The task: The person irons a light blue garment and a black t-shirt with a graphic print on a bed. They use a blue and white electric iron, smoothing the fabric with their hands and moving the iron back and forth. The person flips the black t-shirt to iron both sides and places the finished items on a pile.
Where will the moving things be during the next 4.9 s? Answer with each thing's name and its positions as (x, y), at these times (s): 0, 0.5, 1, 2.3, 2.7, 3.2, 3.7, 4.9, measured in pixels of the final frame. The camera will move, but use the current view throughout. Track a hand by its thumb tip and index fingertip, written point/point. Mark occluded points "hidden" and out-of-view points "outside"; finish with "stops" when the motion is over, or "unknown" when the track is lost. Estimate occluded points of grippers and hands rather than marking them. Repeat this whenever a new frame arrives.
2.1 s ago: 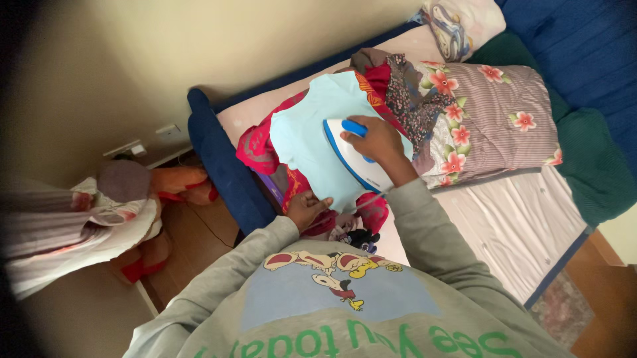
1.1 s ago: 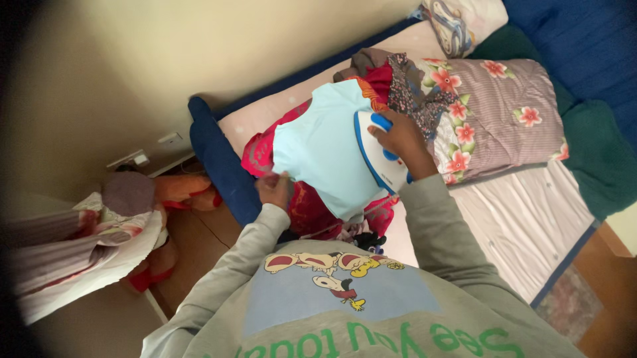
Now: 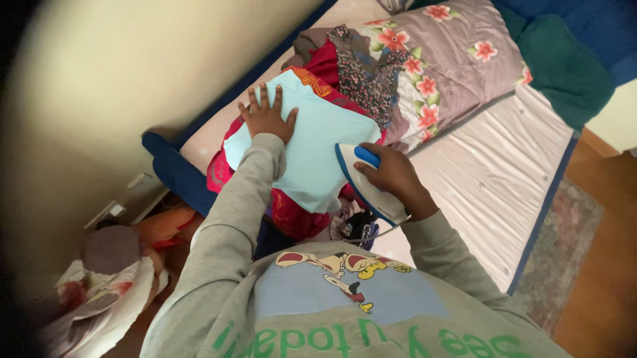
blue and white electric iron: (369, 183) (393, 215) (403, 219) (347, 198) (344, 160) (347, 170) (325, 160) (334, 162)
light blue shirt with butterfly print: (311, 142) (318, 140) (317, 138) (277, 138) (231, 169) (231, 172) (245, 161) (245, 161)
left hand: (296, 110)/(278, 86) (279, 85)/(263, 83) (272, 59)/(266, 53) (196, 146)/(173, 146) (304, 213)/(306, 194) (308, 211)/(306, 204) (285, 142)/(271, 119) (279, 140)/(268, 116)
right hand: (356, 167)/(362, 146) (383, 199)/(390, 178) (394, 204)/(402, 183) (334, 191)/(337, 159) (332, 144)/(342, 114) (332, 149)/(341, 127) (314, 129)/(311, 114) (316, 140)/(330, 129)

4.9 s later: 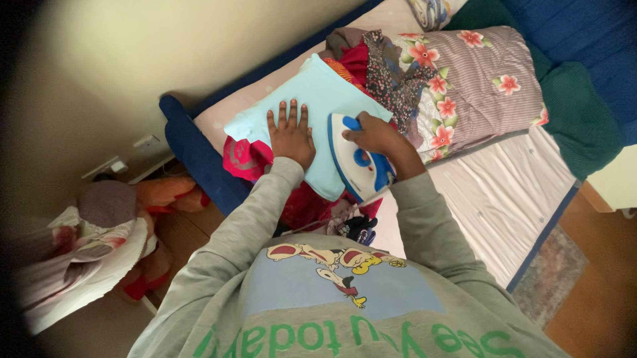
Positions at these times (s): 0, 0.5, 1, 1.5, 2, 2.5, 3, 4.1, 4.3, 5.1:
blue and white electric iron: (358, 159) (354, 162) (373, 148) (366, 131) (347, 135) (340, 121) (341, 145) (392, 169) (393, 165) (369, 122)
light blue shirt with butterfly print: (314, 114) (314, 114) (314, 114) (314, 114) (314, 114) (314, 114) (314, 114) (321, 125) (325, 122) (294, 119)
left hand: (310, 128)/(303, 104) (297, 127)/(304, 106) (296, 128)/(303, 106) (296, 128)/(303, 106) (299, 127)/(296, 103) (297, 126)/(293, 102) (285, 136)/(290, 108) (241, 120)/(244, 130) (234, 103)/(238, 111) (190, 89)/(209, 74)
right hand: (346, 134)/(359, 128) (339, 150)/(345, 137) (362, 121)/(371, 109) (354, 105)/(363, 97) (332, 123)/(332, 105) (323, 99)/(334, 80) (326, 132)/(332, 114) (383, 146)/(393, 139) (385, 144)/(396, 133) (364, 134)/(387, 107)

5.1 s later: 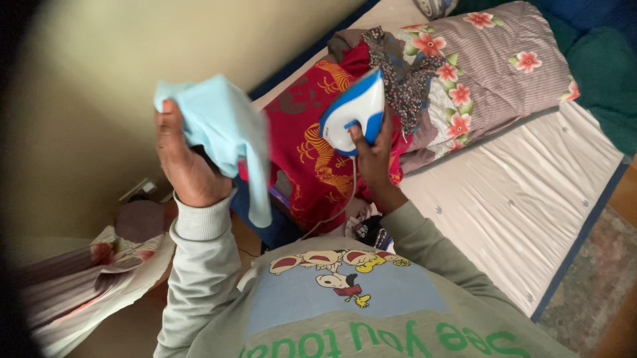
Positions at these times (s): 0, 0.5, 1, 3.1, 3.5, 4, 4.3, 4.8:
blue and white electric iron: (353, 115) (357, 145) stops
light blue shirt with butterfly print: (221, 124) (317, 178) (376, 186) outside (477, 171) stops
left hand: (165, 108)/(186, 91) (286, 201)/(271, 155) (352, 222)/(360, 188) (386, 52)/(391, 38) (345, 76)/(347, 73) (319, 151)/(328, 135) (310, 227)/(318, 208) (315, 270)/(321, 246)
right hand: (355, 128)/(377, 97) (392, 150)/(418, 123) (370, 226)/(361, 208) (458, 96)/(460, 87) (397, 186)/(397, 179) (381, 242)/(380, 238) (378, 247)/(376, 245) (377, 250)/(377, 251)

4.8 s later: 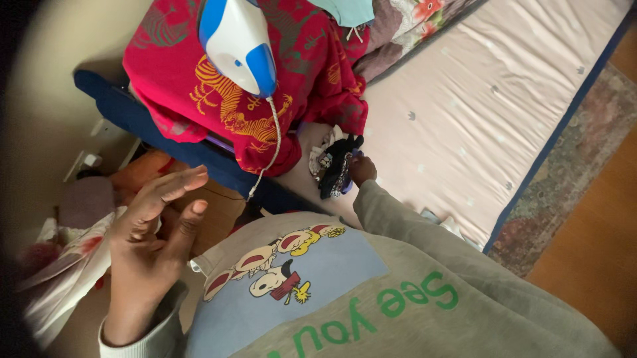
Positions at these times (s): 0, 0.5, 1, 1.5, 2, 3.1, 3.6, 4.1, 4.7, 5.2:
black t-shirt with graphic print: (336, 163) (336, 163) (348, 161) (374, 113) (305, 225) (192, 168) (193, 177) (161, 213) (218, 260) (127, 278)
left hand: (203, 206)/(199, 179) (224, 207)/(221, 184) (219, 213)/(213, 189) (235, 199)/(230, 176) (277, 161)/(295, 140) (248, 181)/(233, 140) (169, 158)/(203, 157) (104, 245)/(99, 215) (264, 228)/(256, 209) (190, 200)/(170, 173)
right hand: (348, 157)/(351, 157) (335, 179)/(338, 173) (334, 158)/(337, 153) (413, 97)/(414, 98) (352, 172)/(380, 138) (254, 193)/(242, 174) (296, 125)/(287, 112) (357, 95)/(362, 82) (286, 201)/(277, 188) (289, 141)/(303, 108)

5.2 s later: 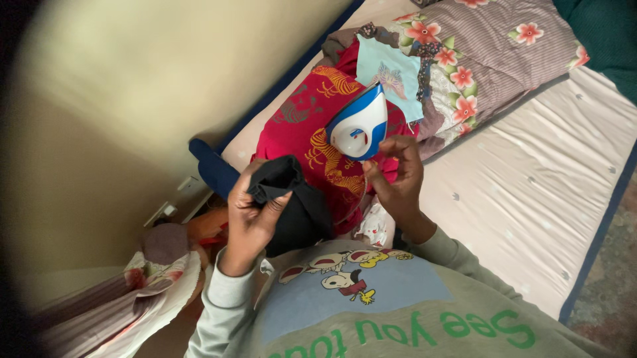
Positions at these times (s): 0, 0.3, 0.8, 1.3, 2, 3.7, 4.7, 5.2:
blue and white electric iron: (358, 124) (358, 124) (358, 124) (358, 124) (419, 138) (557, 64) (428, 198) (329, 156)
black t-shirt with graphic print: (289, 204) (288, 184) (261, 180) (243, 168) (297, 152) (397, 22) (331, 125) (331, 125)
left hand: (294, 192)/(285, 171) (294, 165)/(287, 148) (215, 149)/(199, 134) (233, 147)/(223, 138) (292, 123)/(290, 103) outside (291, 143)/(283, 129) (326, 168)/(271, 127)
right hand: (361, 168)/(376, 145) (317, 204)/(317, 164) (363, 178)/(369, 174) (373, 147)/(398, 129) (418, 154)/(429, 128) (528, 94)/(534, 89) (435, 192)/(450, 165) (322, 141)/(326, 123)

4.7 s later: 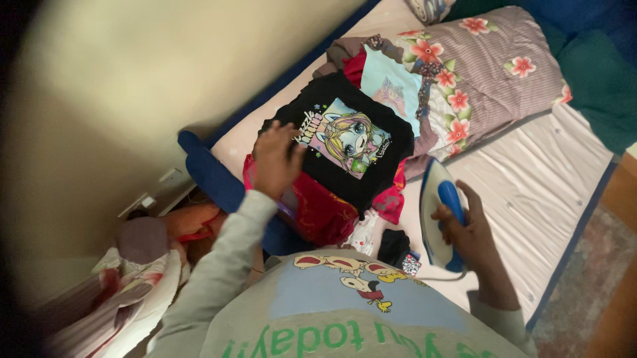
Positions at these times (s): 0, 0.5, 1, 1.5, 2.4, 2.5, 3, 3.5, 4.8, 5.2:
blue and white electric iron: (442, 216) (350, 164) (331, 139) (379, 132) (389, 169) (396, 159) (369, 148) (362, 103) (320, 150) (315, 158)
black t-shirt with graphic print: (343, 137) (343, 137) (343, 137) (343, 137) (343, 137) (343, 137) (343, 137) (343, 137) (335, 119) (333, 118)
left hand: (303, 147)/(295, 132) (331, 175)/(280, 128) (332, 180)/(279, 128) (332, 181)/(280, 128) (344, 142)/(328, 116) (345, 141)/(328, 115) (337, 145)/(304, 118) (341, 148)/(302, 118) (262, 139)/(264, 137) (256, 141)/(260, 132)
right hand: (441, 210)/(454, 185) (336, 148)/(339, 131) (312, 117)/(315, 101) (365, 104)/(372, 93) (381, 141)/(390, 130) (392, 128)/(401, 119) (356, 129)/(360, 115) (352, 73)/(361, 68) (302, 134)/(302, 117) (299, 146)/(295, 127)

